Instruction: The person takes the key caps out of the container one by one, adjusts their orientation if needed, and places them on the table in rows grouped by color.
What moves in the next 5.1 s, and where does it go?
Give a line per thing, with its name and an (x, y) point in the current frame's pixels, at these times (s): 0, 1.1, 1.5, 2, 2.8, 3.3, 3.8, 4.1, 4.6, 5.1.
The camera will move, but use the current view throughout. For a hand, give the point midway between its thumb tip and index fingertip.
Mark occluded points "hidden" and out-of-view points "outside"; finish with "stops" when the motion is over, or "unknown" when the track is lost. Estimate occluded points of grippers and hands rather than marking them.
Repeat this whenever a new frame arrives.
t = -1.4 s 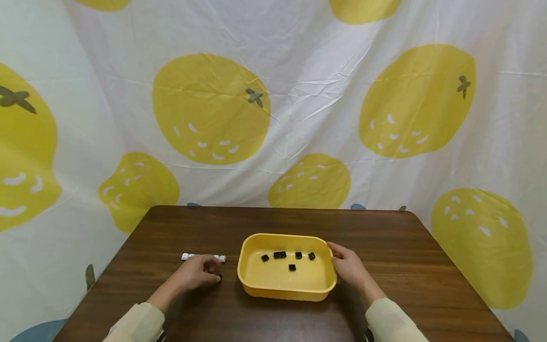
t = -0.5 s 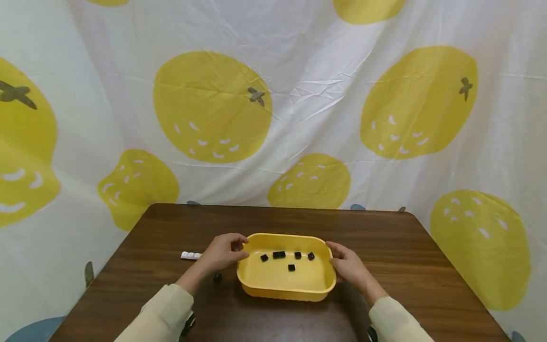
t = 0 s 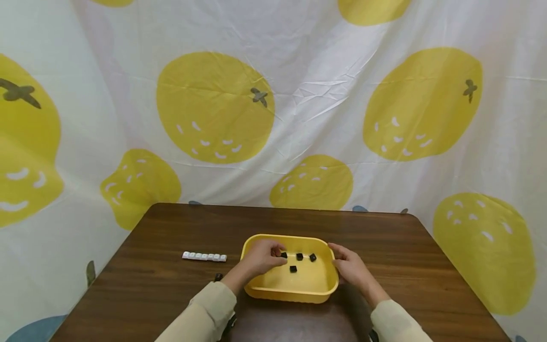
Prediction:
black key cap: (293, 269) (295, 268) (293, 263) (294, 257) (277, 248) (238, 242) (207, 259) (190, 253) (193, 259) (196, 266)
left hand: (288, 252) (296, 264) (294, 261) (297, 256) (282, 244) (246, 239) (217, 256) (200, 249) (185, 263) (205, 263)

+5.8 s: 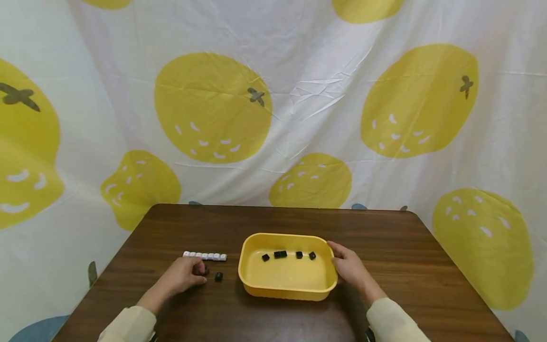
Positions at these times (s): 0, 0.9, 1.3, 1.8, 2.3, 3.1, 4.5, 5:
black key cap: (266, 257) (266, 257) (266, 257) (266, 257) (266, 257) (271, 255) (249, 239) (206, 257)
left hand: (211, 271) (215, 268) (220, 265) (224, 258) (264, 241) (270, 251) (255, 237) (215, 253)

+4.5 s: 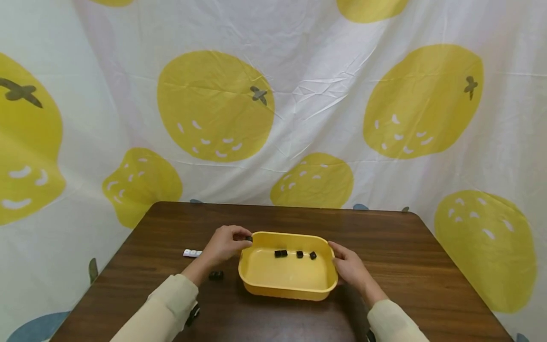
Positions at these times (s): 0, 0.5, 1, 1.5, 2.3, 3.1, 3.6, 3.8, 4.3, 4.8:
black key cap: (250, 238) (206, 256) (206, 272) stops
left hand: (256, 236) (216, 252) (214, 268) (216, 270) (247, 233) (208, 259) (209, 261) (209, 262) (225, 244) (273, 239)

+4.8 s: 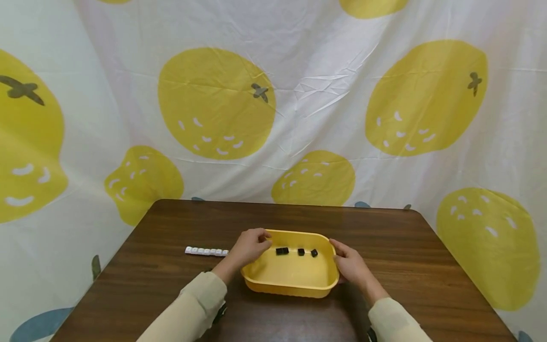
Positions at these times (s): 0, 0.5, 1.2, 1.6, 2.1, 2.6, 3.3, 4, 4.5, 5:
black key cap: (279, 251) (279, 251) (280, 251) (278, 255) (278, 252) (279, 258) (281, 259) (249, 237) (203, 261) (202, 270)
left hand: (274, 237) (278, 243) (281, 247) (277, 251) (277, 247) (280, 255) (284, 256) (255, 236) (212, 257) (212, 266)

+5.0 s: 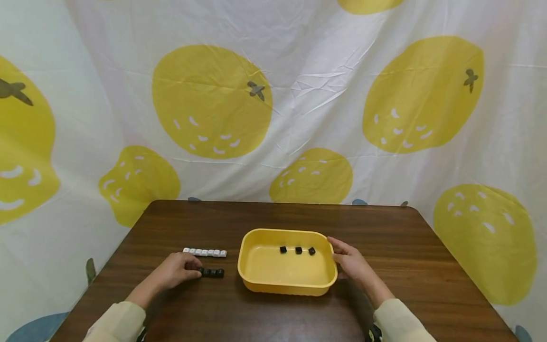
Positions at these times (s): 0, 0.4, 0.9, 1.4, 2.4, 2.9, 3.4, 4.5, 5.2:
black key cap: (283, 249) (283, 249) (283, 249) (283, 249) (284, 257) (283, 252) (280, 255) (279, 247) (229, 239)
left hand: (210, 266) (210, 266) (228, 246) (274, 239) (287, 250) (285, 251) (282, 253) (282, 244) (237, 235)

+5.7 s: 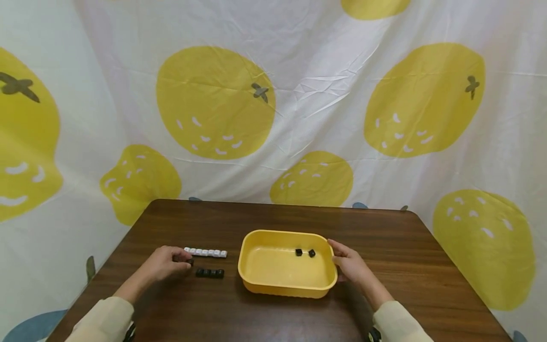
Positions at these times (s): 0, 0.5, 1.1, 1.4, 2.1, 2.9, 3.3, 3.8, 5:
black key cap: (298, 252) (298, 252) (298, 252) (298, 252) (298, 252) (299, 258) (293, 252) hidden (254, 237)
left hand: (200, 258) (201, 266) (204, 259) (226, 242) (296, 248) (301, 255) (296, 251) (296, 249) (261, 235)

